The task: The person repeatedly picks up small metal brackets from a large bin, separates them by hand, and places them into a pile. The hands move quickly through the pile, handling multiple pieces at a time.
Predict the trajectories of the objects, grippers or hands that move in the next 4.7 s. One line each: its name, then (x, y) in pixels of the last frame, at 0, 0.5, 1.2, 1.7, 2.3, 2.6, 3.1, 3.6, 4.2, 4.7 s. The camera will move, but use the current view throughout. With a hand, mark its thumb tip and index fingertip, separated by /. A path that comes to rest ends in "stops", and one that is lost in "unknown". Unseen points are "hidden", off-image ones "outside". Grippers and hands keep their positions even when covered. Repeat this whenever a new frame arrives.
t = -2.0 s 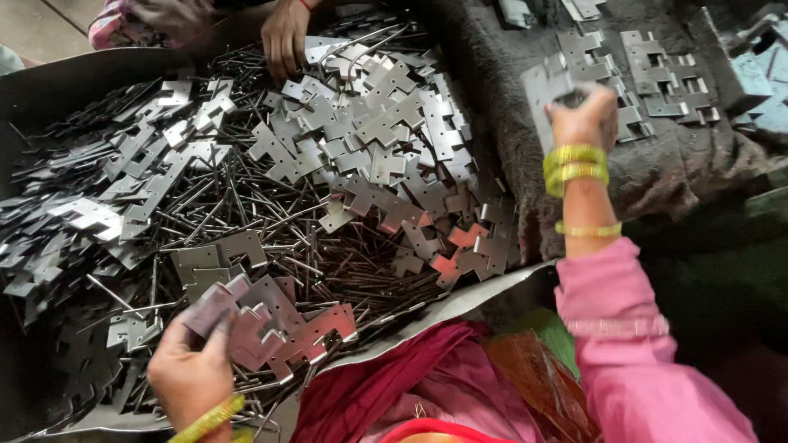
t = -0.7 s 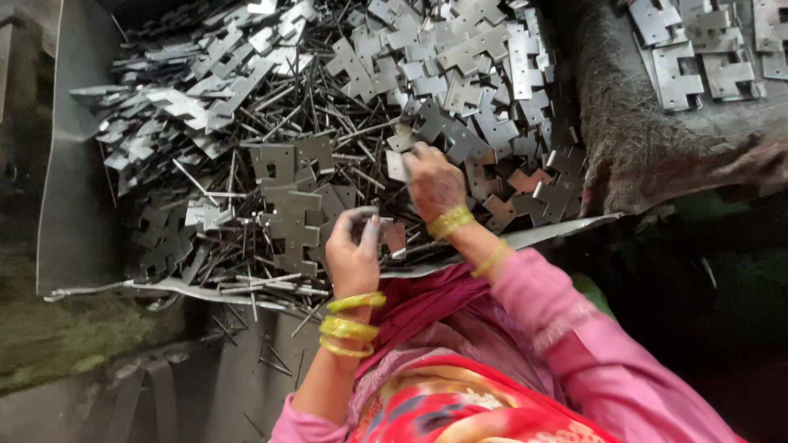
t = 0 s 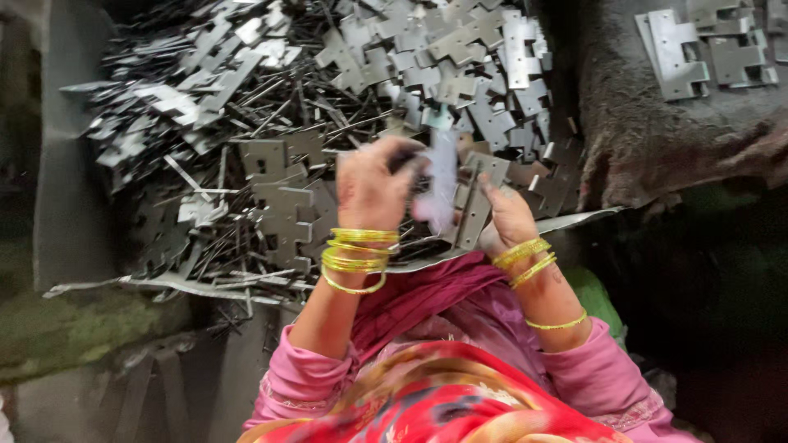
notched steel hinge leaf: (480, 199) (384, 271) (595, 49) (670, 72) (670, 72) (670, 72) (670, 72) (670, 72) (670, 72) hidden
notched steel hinge leaf: (440, 182) (382, 270) (598, 49) (673, 72) (673, 72) (673, 72) (673, 72) (673, 72) (673, 72) hidden
thin steel hinge pin: (468, 203) (401, 235) hidden hidden hidden hidden hidden hidden hidden hidden
notched steel hinge leaf: hidden hidden (279, 201) (338, 188) (363, 169) (560, 140) (506, 203) (460, 221) (441, 227) (409, 268)
notched steel hinge leaf: hidden hidden hidden hidden hidden hidden (388, 140) (424, 256) (421, 241) (398, 275)
thin steel hinge pin: hidden hidden hidden hidden hidden (479, 147) (487, 208) (449, 228) (422, 217) hidden
left hand: (427, 165)/(423, 154) (405, 261)/(405, 248) (302, 206)/(253, 177) (306, 192)/(294, 191) (343, 242)/(343, 240) (388, 162)/(385, 144) (360, 137)/(356, 135) (425, 238)/(428, 221) (417, 233)/(399, 215) (390, 271)/(390, 253)
right hand: (486, 174)/(469, 167) (415, 220)/(415, 199) (591, 73)/(627, 53) (483, 144)/(483, 149) (375, 172)/(379, 174) (513, 154)/(515, 148) (511, 176)/(492, 175) (460, 197)/(437, 195) (436, 214)/(428, 200) (429, 277)/(420, 250)

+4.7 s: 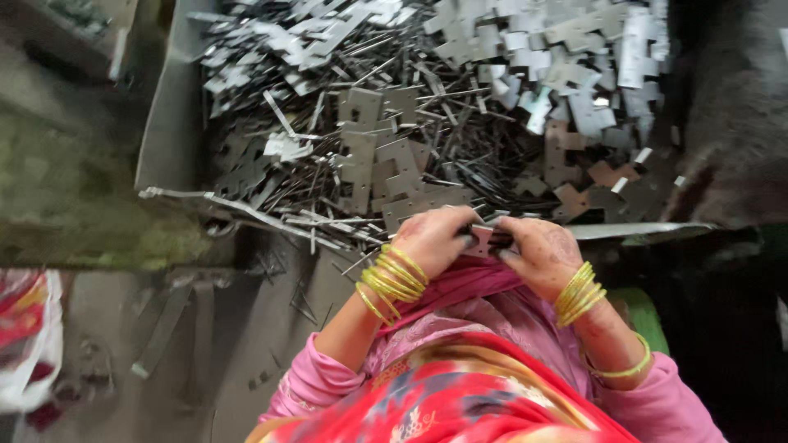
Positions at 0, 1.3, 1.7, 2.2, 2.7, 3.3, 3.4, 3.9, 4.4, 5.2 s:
notched steel hinge leaf: (485, 239) (516, 235) (541, 115) (787, 166) (606, 202) (535, 225) (531, 214) (469, 251) outside outside
notched steel hinge leaf: (480, 239) (519, 194) (534, 214) (534, 214) (534, 214) (534, 214) (534, 214) (534, 214) (534, 214) hidden
thin steel hinge pin: hidden hidden hidden hidden (577, 203) (528, 189) (520, 187) hidden hidden hidden
notched steel hinge leaf: hidden hidden hidden hidden (565, 65) (537, 167) (506, 180) (466, 250) outside outside
notched steel hinge leaf: hidden hidden hidden hidden hidden hidden hidden hidden (415, 173) (402, 146)
left hand: (468, 235)/(471, 219) (507, 209)/(505, 209) (468, 234)/(473, 226) (557, 117)/(545, 108) (542, 78)/(527, 78) (551, 178)/(547, 150) (520, 189)/(501, 162) (456, 238)/(457, 225) (417, 194)/(410, 170) (398, 160)/(393, 149)
right hand: (500, 255)/(499, 226) (530, 205)/(513, 206) (540, 113)/(544, 112) (736, 148)/(773, 135) (597, 184)/(591, 169) (557, 191)/(529, 182) (535, 189)/(524, 179) (491, 263)/(487, 243) outside (467, 205)/(477, 139)

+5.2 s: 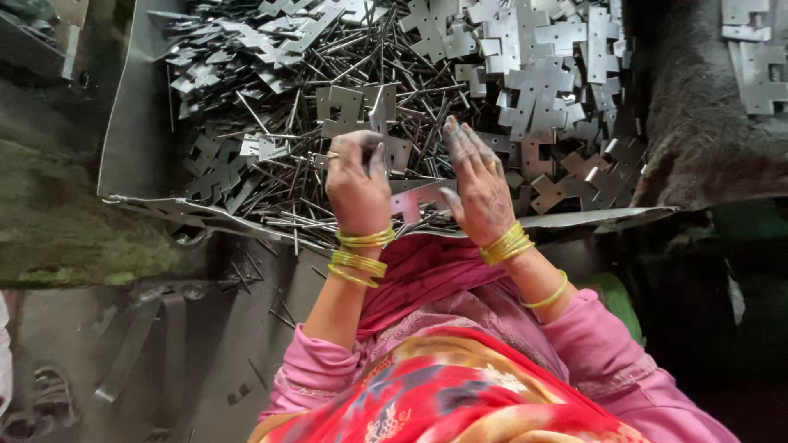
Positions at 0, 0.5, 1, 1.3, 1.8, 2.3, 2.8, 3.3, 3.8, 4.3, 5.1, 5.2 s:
notched steel hinge leaf: (379, 133) (544, 158) (515, 95) (541, 76) (612, 169) (551, 187) (541, 169) (543, 199) (730, 80) outside stops
notched steel hinge leaf: hidden hidden hidden hidden (556, 92) (576, 161) (533, 169) (541, 197) (732, 81) outside stops
thin steel hinge pin: hidden hidden hidden hidden (576, 173) (502, 191) (493, 183) hidden hidden hidden hidden hidden
notched steel hinge leaf: hidden hidden hidden hidden hidden hidden hidden hidden hidden (484, 173) (501, 173) (530, 165)
left hand: (376, 147)/(370, 136) (473, 172)/(466, 160) (440, 173)/(431, 160) (437, 142)/(430, 140) (490, 119)/(479, 110) (499, 174)/(495, 164) (491, 200)/(474, 186) (486, 188)/(489, 184) (505, 176)/(500, 170) (461, 167)/(452, 147) (442, 158)/(442, 153) (467, 145)/(469, 139)
right hand: (443, 190)/(452, 124) (558, 149)/(536, 133) (468, 119)/(471, 123) (486, 101)/(494, 108) (582, 161)/(576, 152) (535, 164)/(510, 159) (506, 181)/(495, 170) (517, 234)/(518, 210) (685, 103)/(745, 95) (544, 151)/(564, 97) (511, 183)/(508, 187) (540, 174)/(535, 176)

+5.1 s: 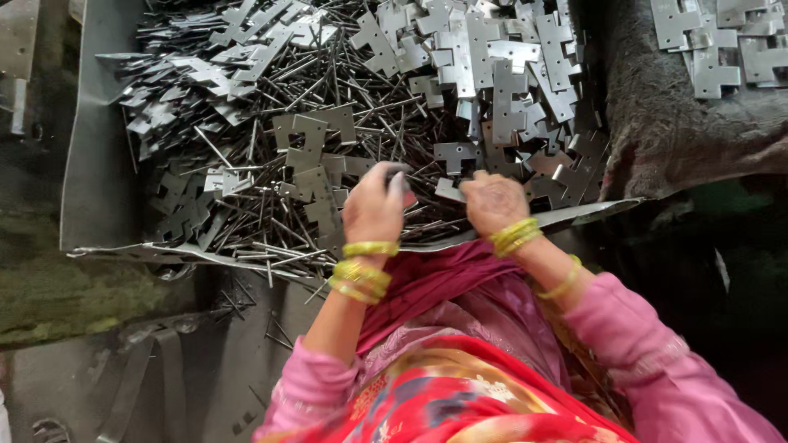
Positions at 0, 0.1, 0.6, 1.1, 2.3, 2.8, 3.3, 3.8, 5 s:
notched steel hinge leaf: (453, 190) (476, 180) (554, 156) (472, 201) (674, 3) (725, 58) stops
notched steel hinge leaf: (456, 156) (456, 156) (452, 152) (466, 179) (676, 6) (727, 58) stops
notched steel hinge leaf: hidden hidden hidden hidden (401, 177) (422, 106) (445, 176) (651, 138) (418, 261)
notched steel hinge leaf: hidden hidden hidden hidden hidden hidden hidden (496, 129) (415, 262)
left hand: (395, 182)/(396, 177) (419, 165)/(421, 158) (439, 156)/(434, 149) (464, 209)/(479, 192) (384, 192)/(387, 171) (404, 159)/(398, 142) (390, 224)/(393, 219) (497, 142)/(482, 148) (421, 262)/(422, 245)
right hand: (472, 193)/(470, 198) (495, 183)/(491, 185) (566, 135)/(543, 138) (504, 174)/(467, 172) (660, 22)/outside (476, 166)/(459, 159) (440, 168)/(442, 173) (651, 124)/(652, 120) (448, 208)/(465, 168)

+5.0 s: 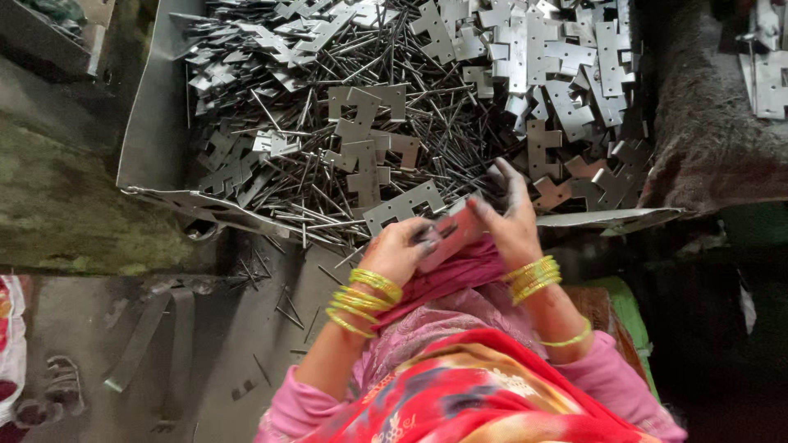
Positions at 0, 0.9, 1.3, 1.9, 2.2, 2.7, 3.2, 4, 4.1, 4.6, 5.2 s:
notched steel hinge leaf: (451, 231) (711, 20) (760, 68) (760, 68) (760, 68) (760, 68) (760, 68) (760, 68) hidden hidden hidden
notched steel hinge leaf: (448, 231) (714, 20) (763, 68) (763, 68) (763, 68) (763, 68) (763, 68) (763, 68) hidden hidden hidden
notched steel hinge leaf: (404, 207) (427, 165) (486, 140) (484, 158) (620, 176) (554, 182) (470, 206) (636, 70) (701, 35) (759, 90) (759, 90)
notched steel hinge leaf: hidden hidden hidden hidden (544, 133) (502, 124) (460, 210) (639, 70) (703, 35) (761, 90) (761, 90)
thin steel hinge pin: hidden hidden hidden hidden (601, 183) (532, 185) hidden hidden hidden hidden hidden
notched steel hinge leaf: hidden hidden (355, 193) (355, 193) (355, 193) (355, 193) (355, 193) (348, 177) (351, 168) (476, 152) (457, 170)
left hand: (441, 246)/(443, 232) (408, 175)/(399, 162) (445, 178)/(437, 169) (431, 198)/(433, 193) (532, 154)/(524, 139) (473, 142)/(469, 121) (456, 221)/(444, 205) (360, 191)/(321, 169) (359, 191)/(324, 171) (440, 169)/(447, 154) (391, 196)/(390, 188)
right hand: (475, 196)/(496, 159) (728, 21)/outside (525, 163)/(506, 162) (491, 177)/(495, 172) (617, 155)/(598, 155) (541, 166)/(532, 157) (474, 195)/(463, 191) (626, 109)/(645, 104) (683, 59)/(722, 51) (571, 134)/(574, 149) (473, 174)/(469, 169)

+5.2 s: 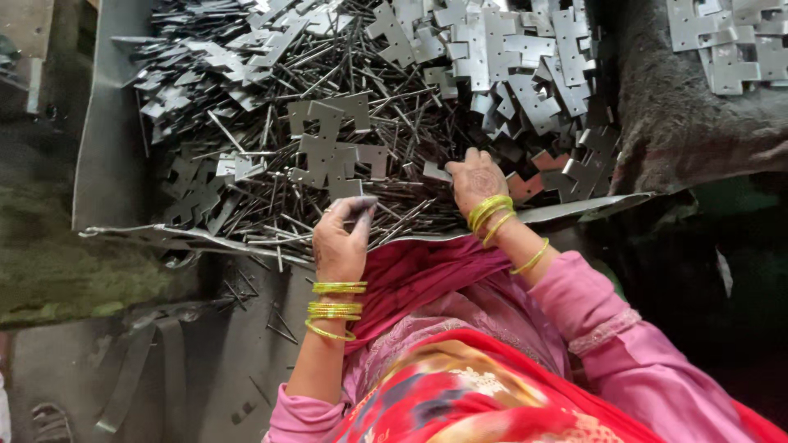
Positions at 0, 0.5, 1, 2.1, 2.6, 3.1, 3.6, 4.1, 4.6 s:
notched steel hinge leaf: (441, 172) (634, 163) (601, 187) (438, 234) (705, 19) outside (752, 63) stops
notched steel hinge leaf: hidden hidden (529, 118) (431, 236) (708, 17) outside (755, 64) stops
thin steel hinge pin: hidden (616, 169) (581, 189) hidden hidden hidden hidden hidden hidden
notched steel hinge leaf: hidden (352, 190) (352, 190) (352, 190) (352, 170) (439, 106) (491, 143) (572, 146) (572, 187)
left hand: (373, 207)/(372, 199) (545, 149)/(545, 124) (513, 160)/(507, 155) (423, 227)/(422, 215) (363, 189)/(331, 164) (423, 138)/(412, 96) (380, 205)/(377, 173) (455, 198)/(452, 188) (480, 162)/(472, 154)
right hand: (458, 174)/(453, 170) (623, 154)/(610, 157) (587, 177)/(582, 162) (462, 240)/(456, 218) (700, 34)/(753, 21) outside (477, 156)/(474, 151) (571, 122)/(561, 119) (554, 165)/(551, 155)

